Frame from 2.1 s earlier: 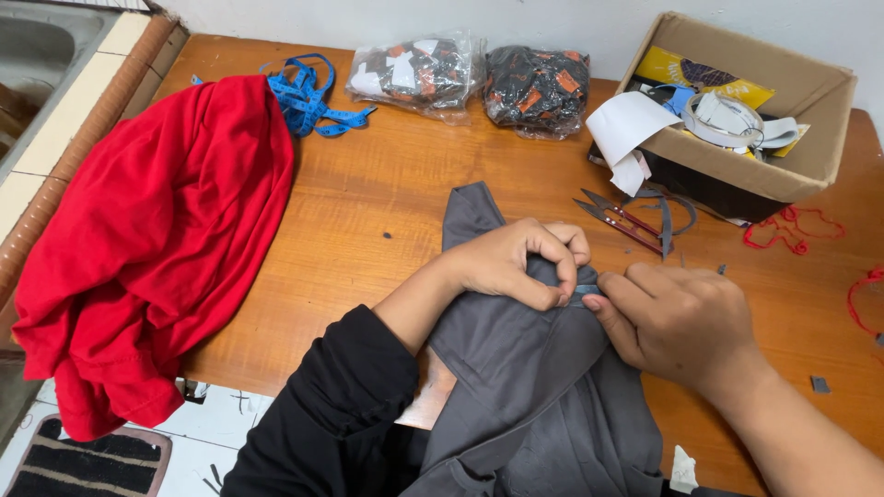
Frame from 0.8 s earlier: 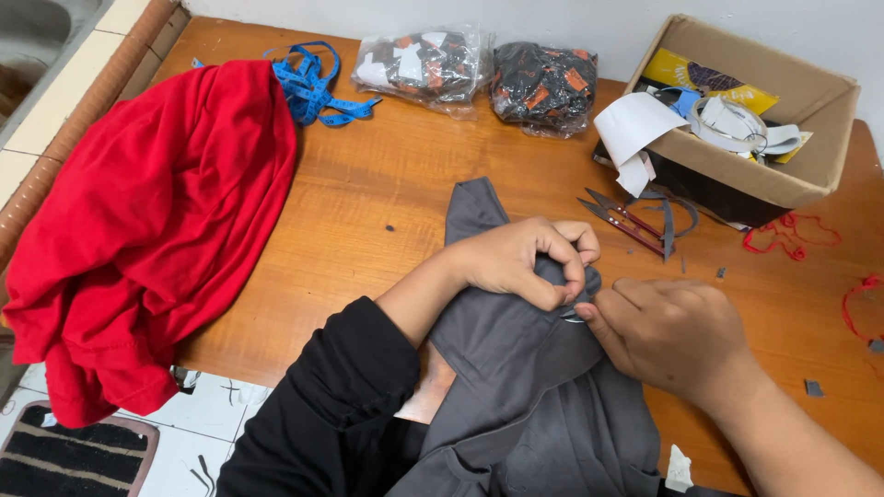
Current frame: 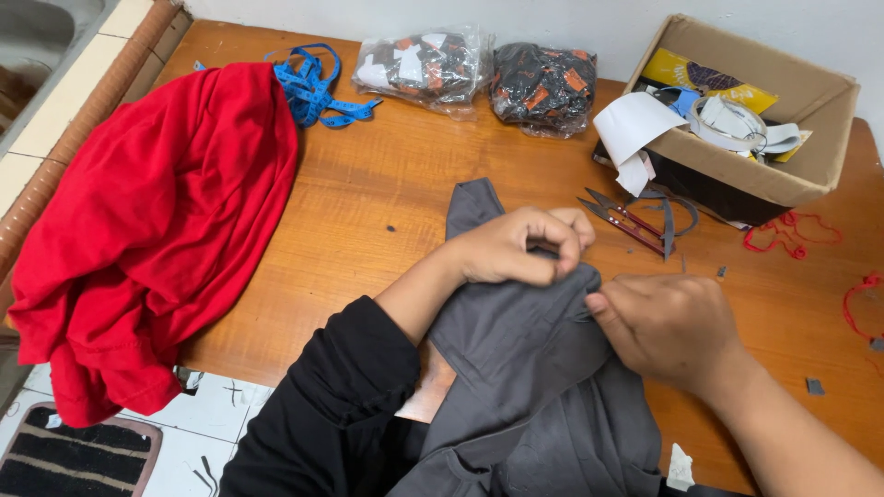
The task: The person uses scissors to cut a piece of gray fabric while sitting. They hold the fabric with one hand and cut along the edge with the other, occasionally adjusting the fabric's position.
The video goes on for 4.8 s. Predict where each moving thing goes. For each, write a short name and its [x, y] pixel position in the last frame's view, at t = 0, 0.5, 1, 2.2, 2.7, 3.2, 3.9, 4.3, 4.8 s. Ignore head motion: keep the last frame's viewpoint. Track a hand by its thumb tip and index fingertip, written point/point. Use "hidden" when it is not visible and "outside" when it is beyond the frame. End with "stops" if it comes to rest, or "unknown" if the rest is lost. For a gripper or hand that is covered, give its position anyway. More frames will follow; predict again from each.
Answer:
gray fabric garment: [543, 377] [543, 377] [551, 358] [575, 361] stops
black thread snips: [591, 312] [641, 292] [694, 259] [643, 269] [643, 270] [636, 272] [633, 276] stops
left hand: [561, 276]/[557, 278] [568, 295]/[592, 257] [590, 251]/[602, 262] [591, 223]/[611, 243] [589, 224]/[608, 243] [593, 222]/[611, 241] [603, 236]/[607, 250] [606, 267]/[597, 258] [600, 266]/[597, 257]
right hand: [597, 296]/[626, 320] [585, 333]/[638, 302] [633, 272]/[684, 271] [623, 288]/[647, 261] [623, 287]/[647, 261] [611, 293]/[640, 264] [611, 286]/[623, 272] [606, 282]/[626, 271] [597, 285]/[622, 266]

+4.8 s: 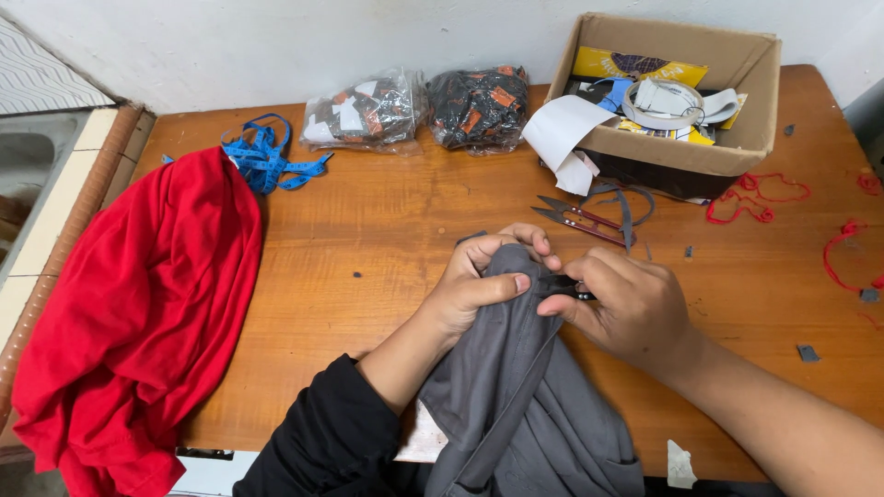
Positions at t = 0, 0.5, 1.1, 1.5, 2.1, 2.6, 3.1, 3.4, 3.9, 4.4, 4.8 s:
black thread snips: [572, 287] [593, 281] [595, 323] [594, 323] [600, 317] [608, 342] [590, 302] [570, 302] [564, 304] [584, 304] [589, 332]
left hand: [535, 282]/[532, 273] [536, 287]/[533, 279] [543, 278]/[537, 277] [544, 276]/[541, 272] [540, 273]/[536, 269] [546, 275]/[544, 272] [541, 270]/[553, 263] [541, 271]/[553, 264] [542, 272]/[554, 263] [545, 272]/[555, 262] [543, 270]/[538, 269]
right hand: [542, 299]/[565, 274] [565, 302]/[580, 280] [557, 288]/[546, 286] [555, 297]/[548, 305] [539, 315]/[547, 288] [555, 314]/[541, 315] [604, 272]/[613, 290] [587, 275]/[606, 293] [574, 282]/[596, 296] [596, 274]/[602, 291] [546, 302]/[535, 304]

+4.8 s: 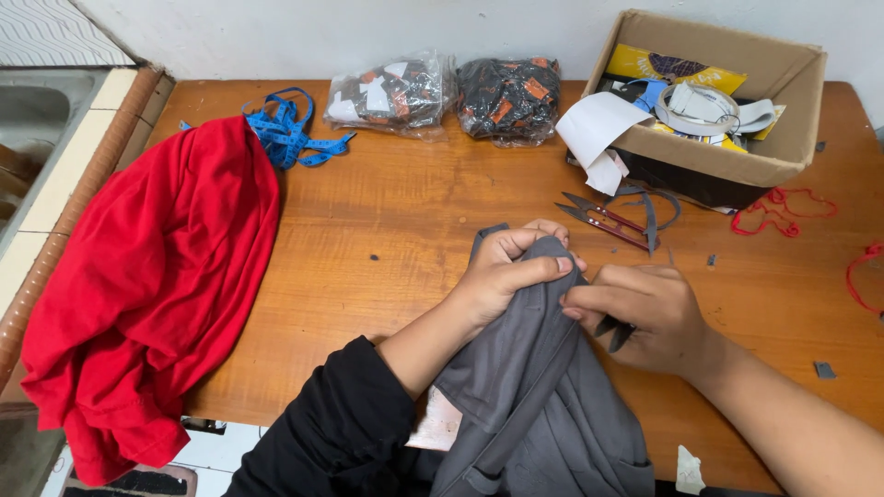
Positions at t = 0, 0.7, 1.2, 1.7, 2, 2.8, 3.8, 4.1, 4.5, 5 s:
black thread snips: [616, 329] [610, 331] [606, 334] [656, 295] [617, 321] [631, 283] [639, 287] [604, 293] [597, 295] [596, 295]
right hand: [574, 296]/[562, 298] [573, 302]/[565, 304] [574, 297]/[555, 298] [601, 274]/[595, 278] [579, 283]/[566, 295] [585, 272]/[585, 274] [673, 286]/[633, 277] [623, 254]/[643, 281] [616, 256]/[643, 285] [609, 258]/[640, 288]

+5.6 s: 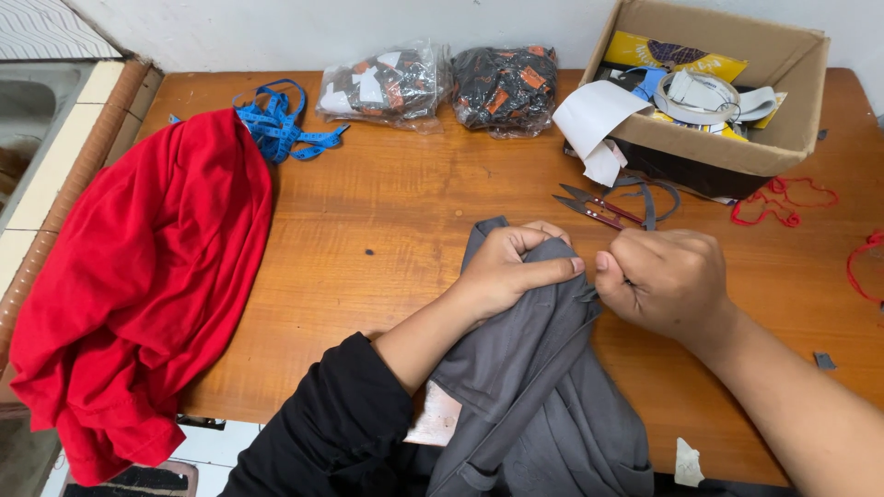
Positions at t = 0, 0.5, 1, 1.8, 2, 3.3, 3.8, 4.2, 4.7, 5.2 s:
gray fabric garment: [536, 380] [536, 380] [536, 380] [535, 380] [535, 380] [540, 375] [563, 351] [558, 355] [551, 373] [547, 439]
black thread snips: [595, 290] [595, 289] [592, 291] [618, 316] [602, 328] [630, 273] [718, 212] [677, 227] [659, 297] outside
left hand: [581, 266]/[574, 267] [581, 266]/[574, 267] [580, 266]/[572, 267] [569, 250]/[569, 253] [570, 249]/[570, 253] [558, 235]/[555, 235] [459, 257]/[460, 245] [484, 220]/[484, 205] [519, 299]/[535, 309] [538, 370]/[519, 323]
right hand: [612, 249]/[643, 281] [614, 249]/[645, 280] [609, 253]/[637, 283] [574, 288]/[565, 291] [572, 288]/[568, 281] [563, 299]/[632, 285] [655, 216]/[694, 245] [630, 224]/[666, 246] [586, 279]/[659, 300] outside

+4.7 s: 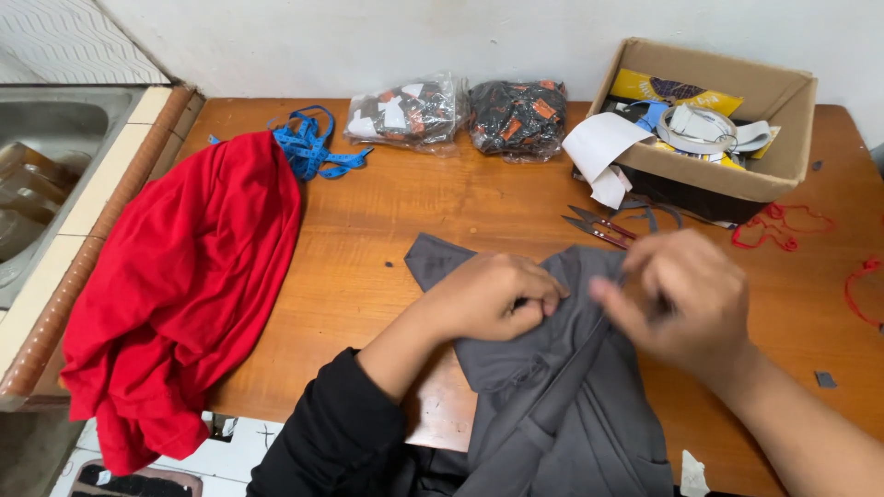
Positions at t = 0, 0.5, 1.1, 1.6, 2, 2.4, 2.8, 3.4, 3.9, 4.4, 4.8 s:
gray fabric garment: [559, 376] [556, 434] outside outside outside outside outside outside outside outside outside
black thread snips: [660, 304] outside outside outside outside outside outside outside outside outside outside
left hand: [531, 305]/[545, 315] [548, 371]/[531, 328] [557, 480]/[544, 460] outside outside outside outside outside outside outside outside
right hand: [594, 286]/[661, 306] [626, 495]/outside outside outside outside outside outside outside outside outside outside

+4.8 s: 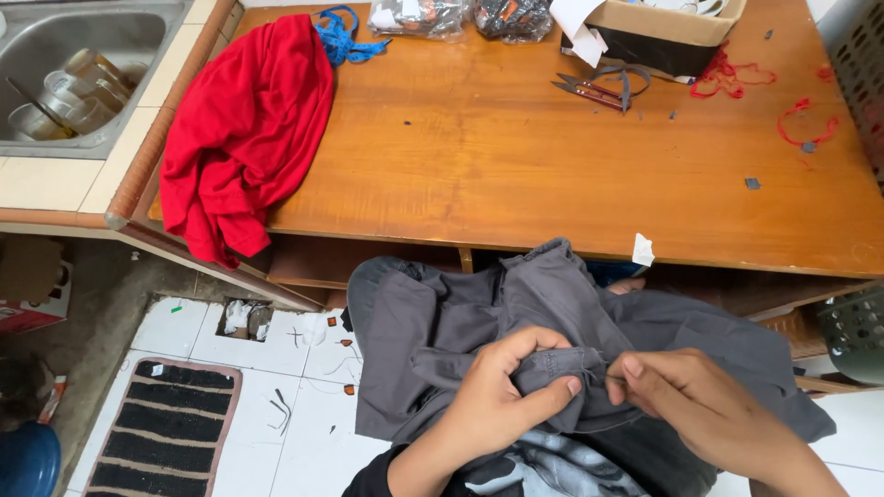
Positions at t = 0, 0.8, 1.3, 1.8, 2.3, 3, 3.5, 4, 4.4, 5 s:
black thread snips: [616, 377] [621, 376] [615, 381] [615, 389] [615, 382] [646, 382] [637, 423] [638, 362] [603, 358] [596, 359]
left hand: [576, 380]/[568, 365] [577, 381]/[575, 368] [574, 382]/[577, 368] [575, 381]/[584, 370] [581, 377]/[583, 374] [565, 364]/[576, 369] [562, 358]/[572, 362] [563, 361]/[582, 352] stops
right hand: [623, 359]/[621, 413] [625, 347]/[624, 412] [611, 351]/[626, 418] [603, 355]/[620, 422] [607, 347]/[617, 414] [597, 381]/[590, 363] [599, 385]/[593, 391] [656, 349]/[643, 362] [619, 337]/[639, 371] [615, 333]/[639, 374]

